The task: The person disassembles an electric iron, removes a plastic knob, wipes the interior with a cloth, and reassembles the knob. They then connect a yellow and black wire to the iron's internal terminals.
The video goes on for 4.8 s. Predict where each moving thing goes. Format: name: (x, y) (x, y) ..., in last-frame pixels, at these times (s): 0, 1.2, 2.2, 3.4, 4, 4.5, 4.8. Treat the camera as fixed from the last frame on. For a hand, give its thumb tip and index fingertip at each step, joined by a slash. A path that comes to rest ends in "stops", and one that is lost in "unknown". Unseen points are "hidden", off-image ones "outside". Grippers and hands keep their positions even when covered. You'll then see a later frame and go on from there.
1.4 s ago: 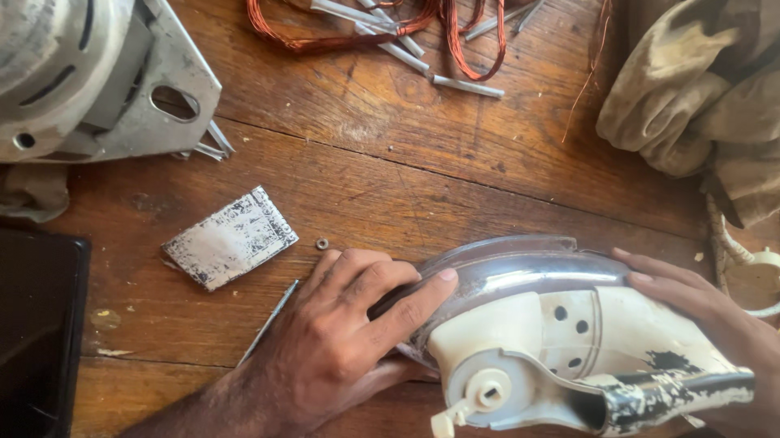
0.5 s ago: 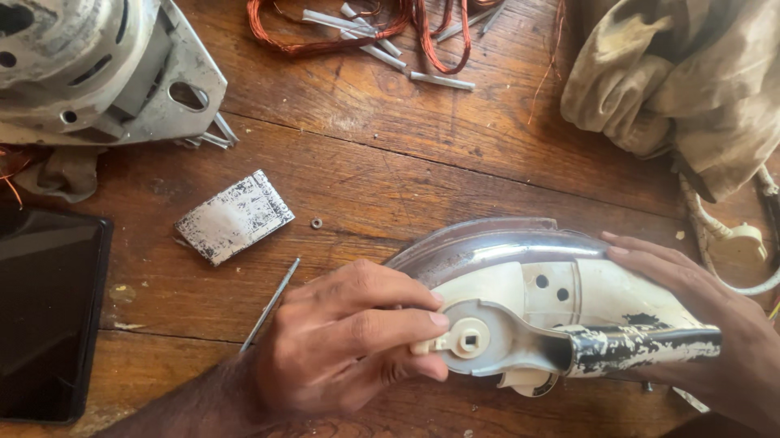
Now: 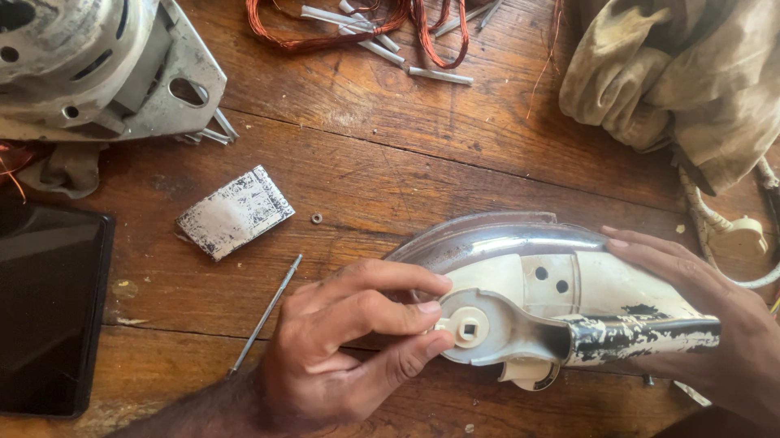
cream and chrome electric iron: (546, 298) (546, 291) (526, 293) (463, 292) (453, 303) (458, 306) (449, 304)
left hand: (442, 341)/(427, 328) (444, 346)/(434, 316) (448, 347)/(446, 258) (391, 319)/(381, 229) (355, 303)/(345, 246) (353, 283)/(347, 239) (347, 302)/(326, 256)
right hand: (616, 359)/(615, 246) (608, 356)/(618, 238) (589, 343)/(603, 237) (576, 345)/(584, 236) (566, 345)/(567, 239) (571, 339)/(561, 239) (564, 340)/(550, 242)

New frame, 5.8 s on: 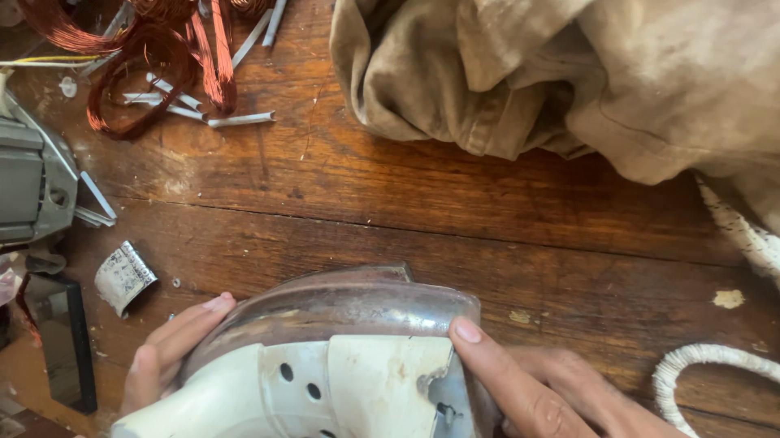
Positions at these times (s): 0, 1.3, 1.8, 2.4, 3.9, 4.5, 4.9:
cream and chrome electric iron: (323, 371) (425, 348) (373, 392) (262, 433) (250, 412) (225, 408) (228, 402)
left hand: (136, 364)/(210, 318) (288, 431)/(221, 319) (282, 411)/(225, 319) outside/(144, 429) (269, 434)/(240, 307) outside/(172, 364) outside/(188, 377)
right hand: (504, 437)/(481, 338) (595, 431)/(634, 238) (468, 413)/(524, 304) outside/(448, 336) outside/(198, 421) outside/(227, 410) outside/(212, 412)

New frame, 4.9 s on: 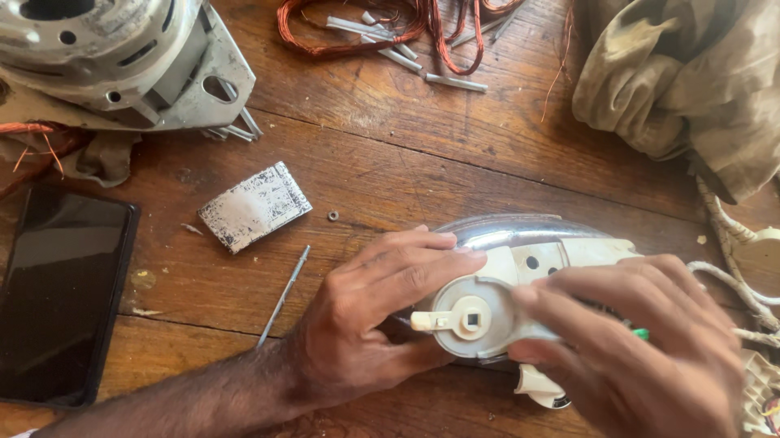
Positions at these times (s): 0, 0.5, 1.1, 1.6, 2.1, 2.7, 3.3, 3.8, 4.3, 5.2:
cream and chrome electric iron: (518, 277) (520, 276) (522, 275) (520, 281) (513, 286) (522, 281) (489, 272) (436, 276) (447, 304) (485, 253)
left hand: (467, 354)/(474, 263) (459, 351)/(477, 264) (461, 386)/(464, 297) (430, 336)/(421, 315) (404, 370)/(426, 237) (418, 359)/(422, 234) (413, 364)/(422, 231) (410, 341)/(409, 230) (406, 360)/(371, 243) (444, 346)/(418, 229)
right hand: (502, 354)/(519, 280) (488, 370)/(489, 314) (481, 360)/(495, 306) (476, 365)/(501, 305) (502, 376)/(531, 278) (517, 340)/(539, 253) outside (593, 340)/(651, 235) (578, 337)/(690, 231) (555, 338)/(676, 213)

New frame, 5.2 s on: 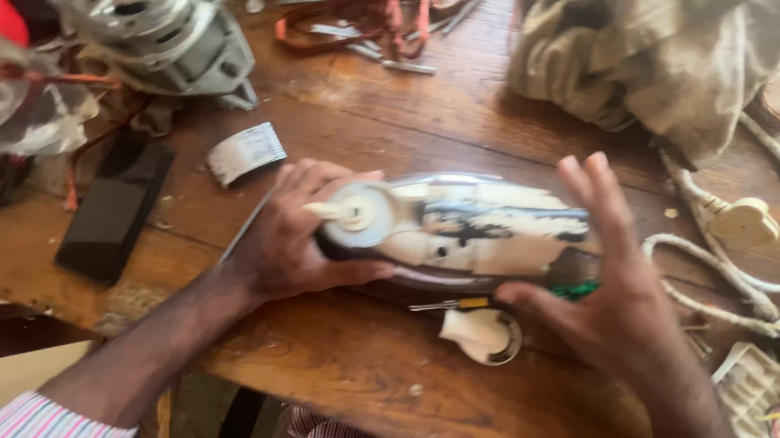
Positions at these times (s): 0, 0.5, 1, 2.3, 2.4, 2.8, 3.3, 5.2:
cream and chrome electric iron: (463, 234) (435, 235) (438, 234) (428, 240) (431, 237) (404, 231) stops
left hand: (382, 284)/(372, 184) (371, 289)/(375, 182) (377, 275)/(378, 212) (349, 262)/(360, 202) (349, 258)/(360, 199) (217, 124)/(224, 88) (178, 303)/(168, 277) outside
right hand: (504, 300)/(602, 162) (417, 264)/(432, 183) (425, 253)/(435, 185) (592, 329)/(585, 285) (594, 323)/(586, 280) (606, 311)/(617, 273) (604, 284)/(612, 257) unknown

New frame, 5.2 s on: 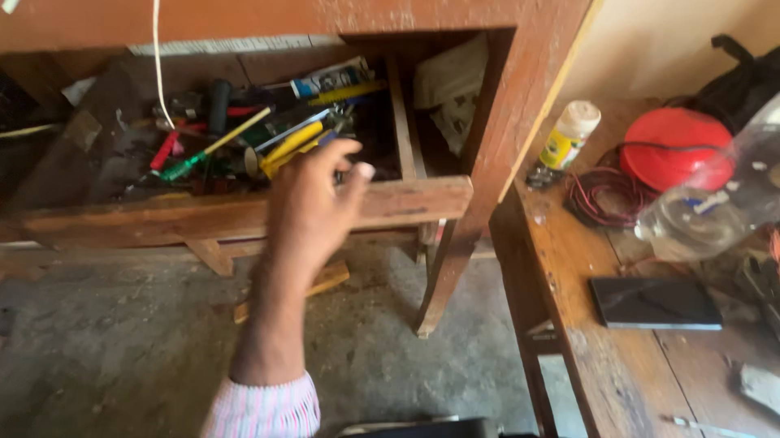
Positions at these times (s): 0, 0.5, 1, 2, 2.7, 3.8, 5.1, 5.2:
yellow screwdriver: (292, 148) hidden hidden outside outside outside outside outside
left hand: (357, 175)/(347, 158) (338, 184)/(333, 156) unknown

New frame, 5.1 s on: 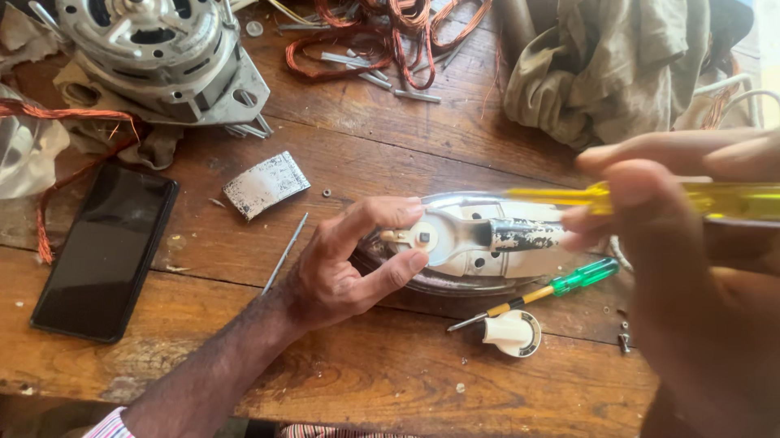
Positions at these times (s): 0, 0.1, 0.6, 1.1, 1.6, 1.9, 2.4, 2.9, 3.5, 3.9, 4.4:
small cream plastic lever: (414, 237) (415, 237) (414, 242) (416, 249) (418, 236) (420, 234) (421, 237) (417, 249) (422, 260) stops
yellow screwdriver: (646, 200) (668, 185) (530, 136) (532, 176) (527, 183) stops
left hand: (420, 258)/(416, 219) (418, 258)/(415, 220) (415, 265)/(409, 225) (387, 246)/(386, 230) (410, 213)/(392, 189) (430, 207)/(402, 160) (420, 215)/(421, 206) (384, 259)/(382, 248) (414, 311)/(396, 288) (430, 315)/(410, 292) (434, 302)/(409, 287)
right hand: (598, 153)/(607, 137) (634, 168)/(634, 161) (512, 148)/(510, 139) (499, 159)/(504, 151) (490, 162)/(492, 156) (489, 162)/(490, 156) (487, 161)/(492, 153) (486, 161)/(492, 156) stops

